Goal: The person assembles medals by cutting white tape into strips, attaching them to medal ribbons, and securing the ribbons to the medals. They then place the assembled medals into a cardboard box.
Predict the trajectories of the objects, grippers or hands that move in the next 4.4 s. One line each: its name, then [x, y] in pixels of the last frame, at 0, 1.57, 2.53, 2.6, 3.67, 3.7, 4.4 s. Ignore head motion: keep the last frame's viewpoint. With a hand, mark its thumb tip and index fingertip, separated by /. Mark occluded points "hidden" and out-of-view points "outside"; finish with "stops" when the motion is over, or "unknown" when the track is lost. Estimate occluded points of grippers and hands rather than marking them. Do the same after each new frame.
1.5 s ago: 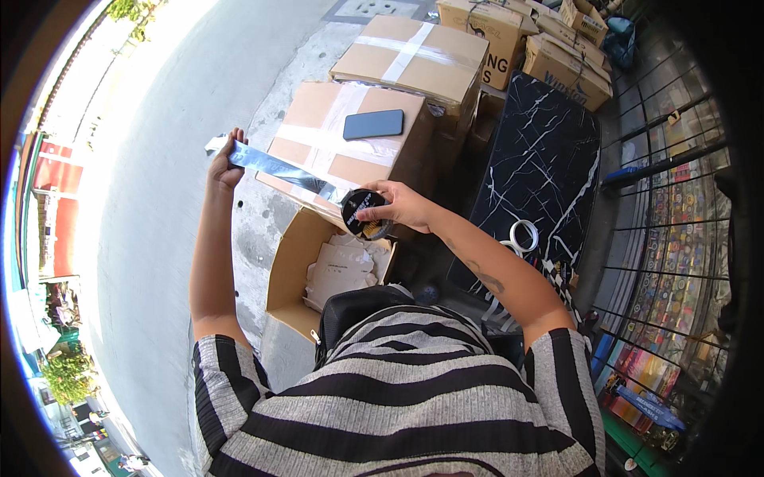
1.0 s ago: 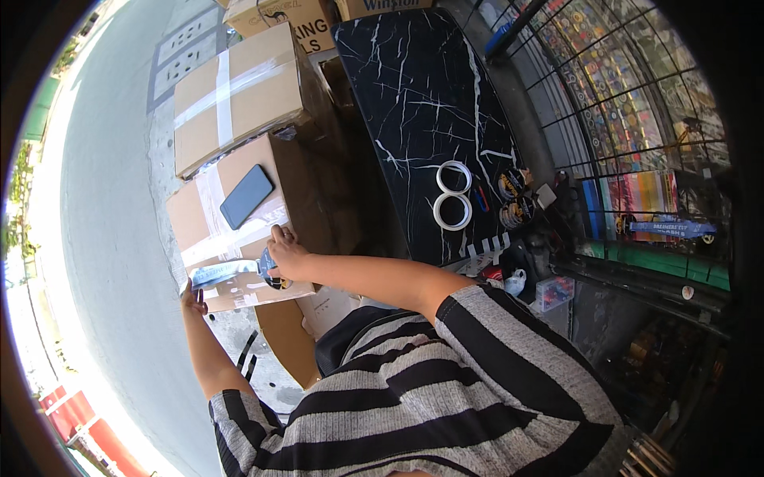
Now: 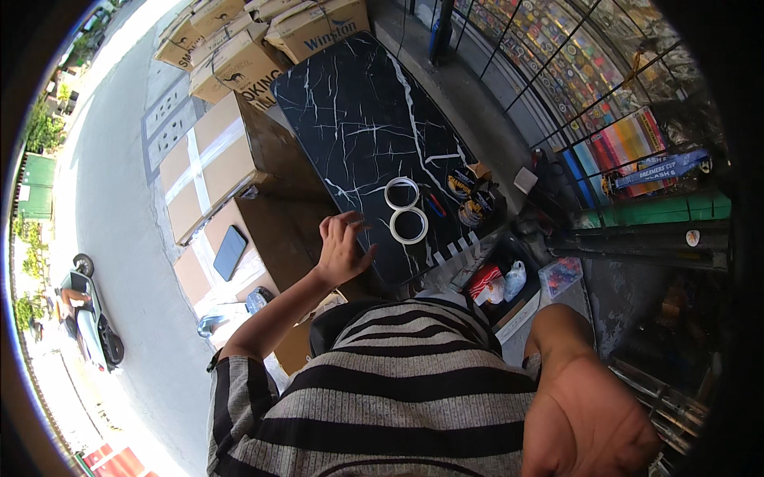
white tape roll: [401, 193] [406, 233] [412, 236] [412, 236] [408, 236] stops
white tape roll: [408, 224] [414, 247] stops
left hand: [369, 249]/[363, 225] [411, 250]/[408, 235] [414, 236]/[419, 226] [414, 236]/[419, 226] [421, 243]/[424, 235] [422, 242]/[425, 234] [424, 249]/[426, 240]
right hand: outside [444, 193]/[474, 163] [443, 203]/[454, 167] [445, 203]/[451, 166] [446, 189]/[455, 164] [446, 189]/[456, 163] [435, 191]/[449, 162]

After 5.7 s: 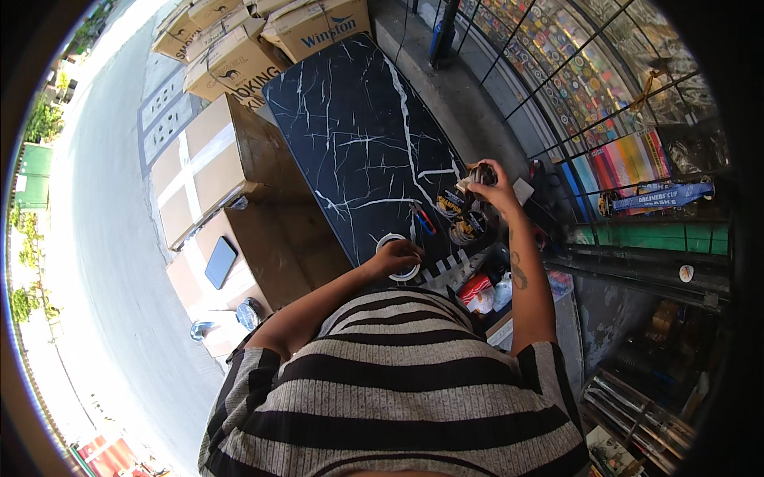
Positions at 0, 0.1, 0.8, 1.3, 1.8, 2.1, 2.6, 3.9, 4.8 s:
champion medal with gold ribbon: hidden hidden hidden hidden [346, 203] [384, 161] [412, 116] [434, 117] [430, 116]
bunch of gold-ribbon medals: [482, 176] [495, 171] [450, 152] [385, 221] [313, 218] [253, 184] [269, 199] [290, 202] [289, 208]
left hand: [418, 263]/[421, 255] [420, 264]/[424, 258] [404, 163]/[454, 167] [376, 209]/[388, 180] [306, 210]/[314, 176] [240, 181]/[248, 159] [260, 192]/[260, 183] [285, 196]/[284, 191] [284, 204]/[282, 199]
right hand: [469, 186]/[478, 164] [483, 177]/[491, 159] [449, 189]/[428, 126] [393, 264]/[351, 174] [354, 208]/[344, 178] [387, 163]/[386, 143] [410, 119]/[408, 106] [433, 117]/[437, 105] [432, 117]/[437, 106]

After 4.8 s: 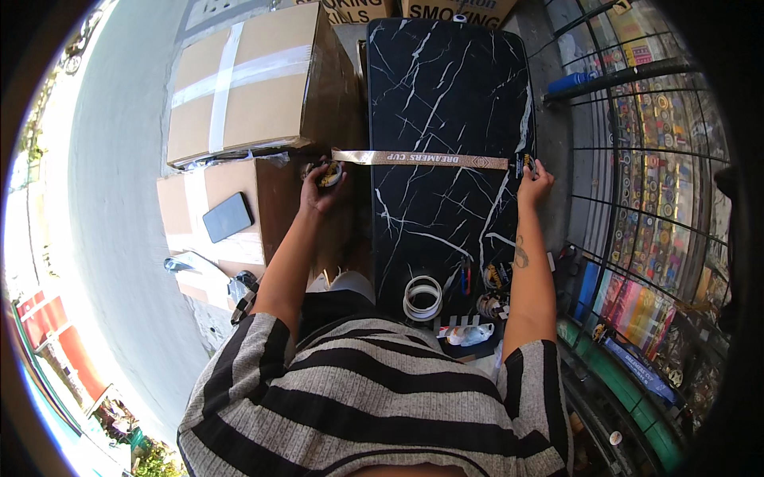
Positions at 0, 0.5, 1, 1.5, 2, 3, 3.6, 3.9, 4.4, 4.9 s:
champion medal with gold ribbon: hidden hidden hidden hidden hidden hidden [483, 302] [488, 277] [444, 202] [373, 201]
bunch of gold-ribbon medals: [328, 174] [331, 202] [329, 232] [337, 270] [320, 293] [396, 286] [466, 314] [448, 296] [461, 308] [512, 361]
left hand: [326, 168]/[325, 158] [330, 197]/[330, 185] [326, 229]/[332, 209] [334, 263]/[344, 242] [314, 282]/[324, 269] [385, 282]/[390, 251] [475, 304]/[454, 283] [443, 287]/[435, 265] [451, 308]/[440, 282] [506, 369]/[485, 347]
right hand: [525, 167]/[536, 160] [524, 166]/[535, 159] [418, 270]/[423, 260] [419, 347]/[420, 338] [499, 350]/[505, 340] [537, 205]/[527, 197] [491, 283]/[476, 271] [506, 276]/[489, 262] [450, 190]/[426, 185] [378, 182]/[339, 162]

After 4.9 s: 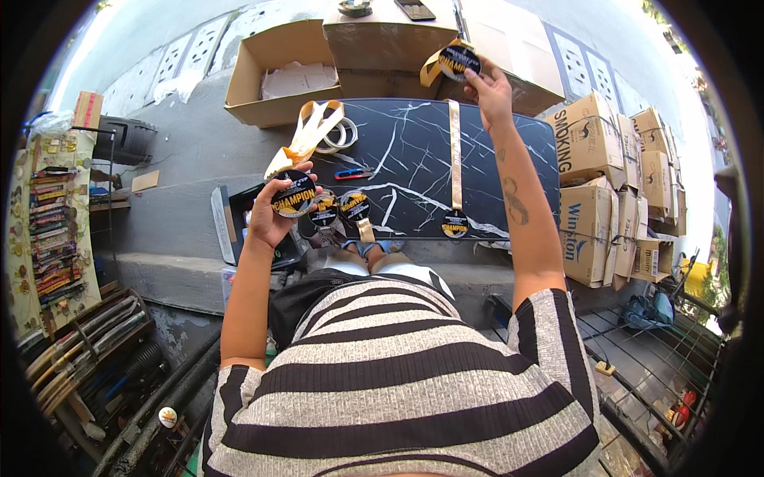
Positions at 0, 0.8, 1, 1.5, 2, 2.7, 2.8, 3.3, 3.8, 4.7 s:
champion medal with gold ribbon: [458, 62] [443, 223] [446, 221] [445, 221] [447, 229] [426, 224] stops
bunch of gold-ribbon medals: [292, 193] [335, 199] [331, 202] [323, 202] [427, 164] [517, 197] [512, 205] [520, 210] stops
left hand: [289, 181]/[309, 164] [336, 186]/[359, 177] [331, 190]/[355, 180] [325, 191]/[349, 182] [433, 148]/[445, 144] [431, 229]/[417, 203] [429, 231]/[416, 203] [433, 214]/[414, 207] [433, 206]/[406, 215] [433, 79]/[437, 89]
right hand: [465, 74]/[473, 59] [443, 229]/[455, 216] [440, 231]/[458, 216] [437, 231]/[458, 217] [440, 166]/[427, 158] [520, 196]/[522, 191] [514, 207]/[519, 201] [455, 232]/[464, 217] [428, 241]/[435, 217] [427, 230]/[429, 219]

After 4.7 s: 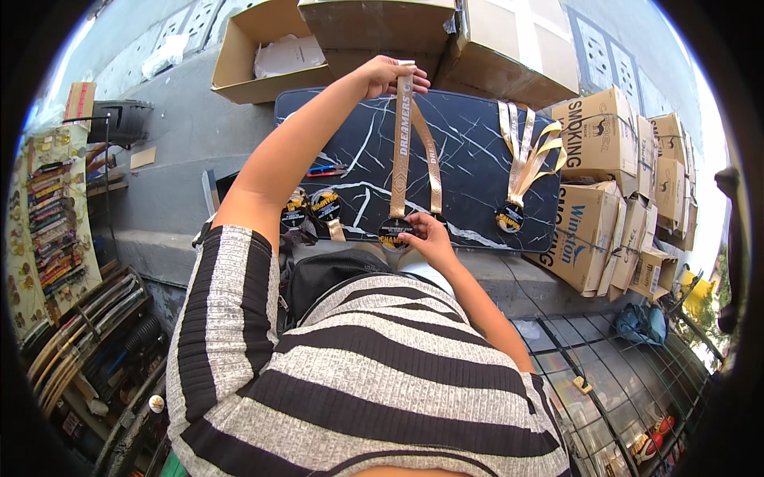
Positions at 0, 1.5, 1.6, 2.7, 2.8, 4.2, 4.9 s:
champion medal with gold ribbon: [396, 234] [416, 230] [412, 233] [382, 219] [382, 219] [389, 222] [372, 251]
left hand: [416, 67]/[423, 77] [402, 12]/[396, 5] [396, 10]/[388, 2] [393, 224]/[382, 188] [394, 228]/[382, 192] [396, 236]/[391, 212] [394, 234]/[386, 210]
right hand: [400, 236]/[404, 223] [429, 229]/[426, 216] [425, 232]/[421, 220] [407, 204]/[396, 201] [407, 190]/[396, 186] [381, 46]/[381, 34] [403, 14]/outside

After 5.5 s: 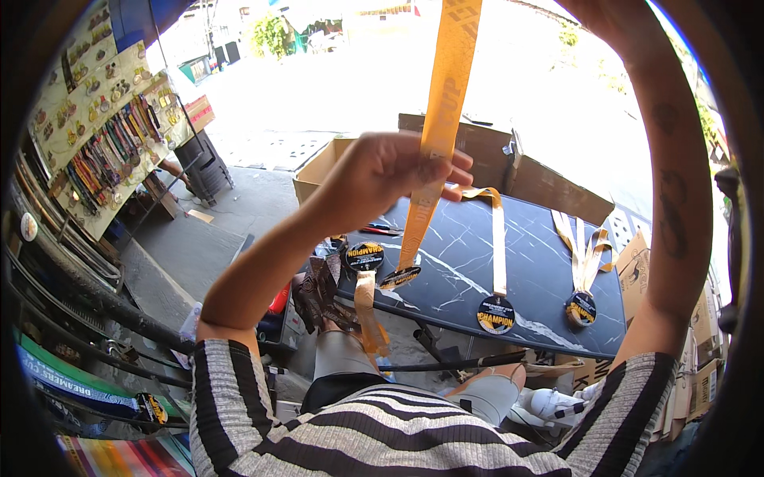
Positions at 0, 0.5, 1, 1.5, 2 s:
champion medal with gold ribbon: [400, 278] [444, 303] [430, 304] [428, 290] [415, 309]
left hand: [445, 171]/[463, 170] outside/[510, 16] outside [460, 103]/[464, 102] [446, 171]/[444, 167]

